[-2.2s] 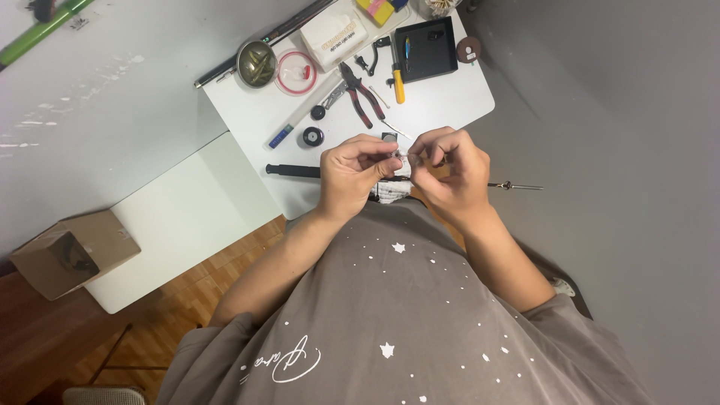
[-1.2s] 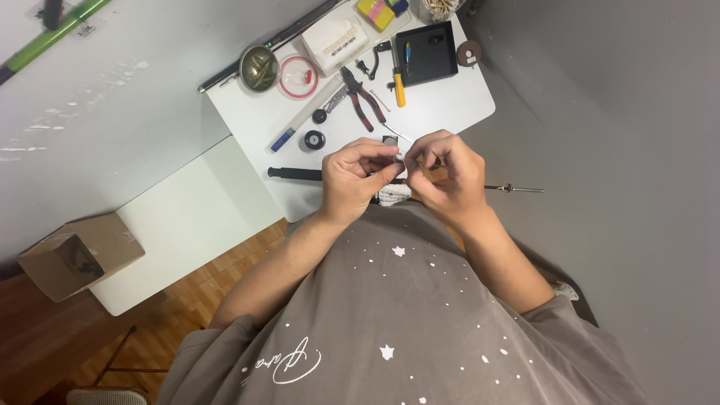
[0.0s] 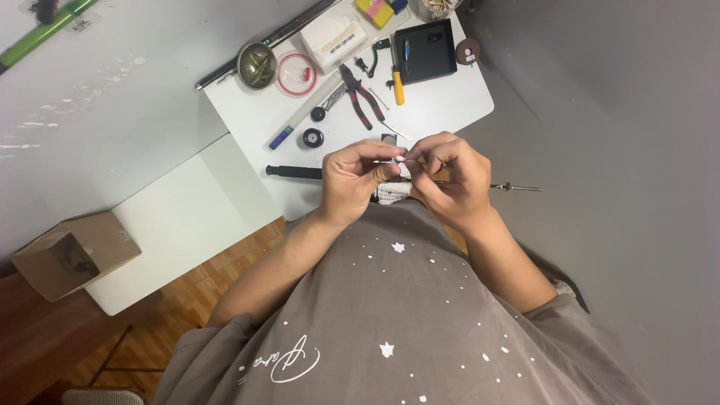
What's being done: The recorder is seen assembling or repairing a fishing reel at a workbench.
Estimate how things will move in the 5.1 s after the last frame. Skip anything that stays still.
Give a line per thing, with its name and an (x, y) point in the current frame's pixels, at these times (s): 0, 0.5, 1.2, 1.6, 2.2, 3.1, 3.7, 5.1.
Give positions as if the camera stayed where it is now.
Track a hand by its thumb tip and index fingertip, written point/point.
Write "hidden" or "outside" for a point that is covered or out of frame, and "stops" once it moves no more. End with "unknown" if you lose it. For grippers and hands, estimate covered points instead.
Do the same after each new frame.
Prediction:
right hand: (415, 162)/(434, 166) (415, 168)/(434, 171) (418, 166)/(439, 169) (418, 167)/(437, 169) (417, 175)/(442, 177) (414, 174)/(434, 177) (414, 171)/(432, 173) (419, 178)/(431, 180)

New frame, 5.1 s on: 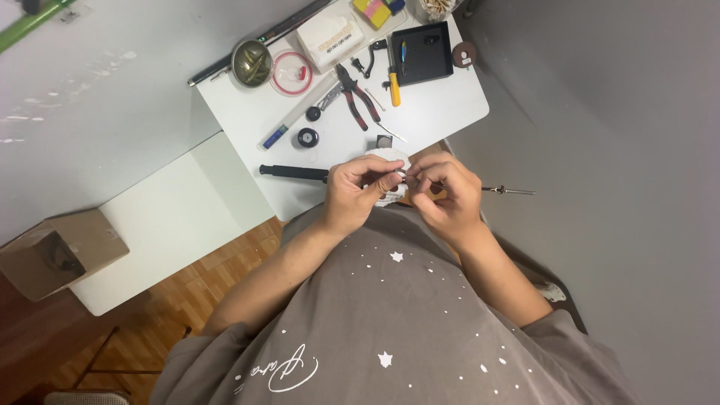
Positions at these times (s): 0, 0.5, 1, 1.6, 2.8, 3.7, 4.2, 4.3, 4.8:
small white and silver reel part: (401, 173) (391, 163) hidden hidden hidden (386, 160) stops
cotton swab with wooden stick: (419, 177) (431, 172) (408, 171) (393, 164) (405, 168) (413, 173) stops
left hand: (398, 178)/(400, 167) (386, 166)/(394, 156) (392, 173)/(400, 169) (378, 165)/(385, 158) (383, 169)/(389, 150) (386, 166)/(392, 152) stops
right hand: (415, 183)/(427, 185) (434, 178)/(439, 183) (406, 179)/(413, 178) (399, 168)/(403, 157) (397, 163)/(408, 161) (406, 166)/(418, 167) stops

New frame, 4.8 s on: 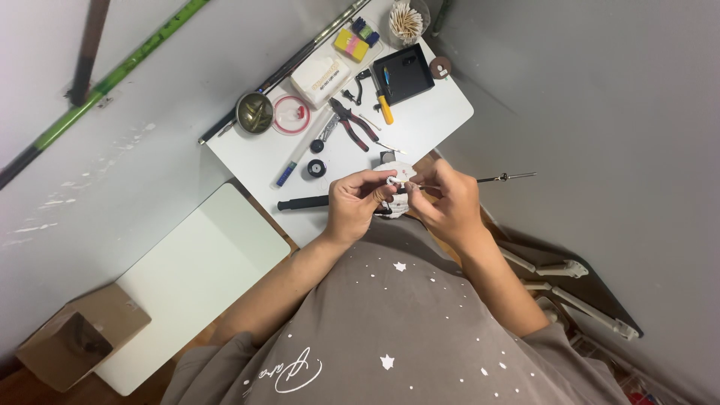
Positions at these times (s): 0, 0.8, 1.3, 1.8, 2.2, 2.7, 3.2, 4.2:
right hand: (409, 184)/(422, 184) (412, 182)/(427, 183) (412, 187)/(426, 188) (413, 191)/(437, 193) (411, 187)/(437, 192) (414, 177)/(428, 180) stops

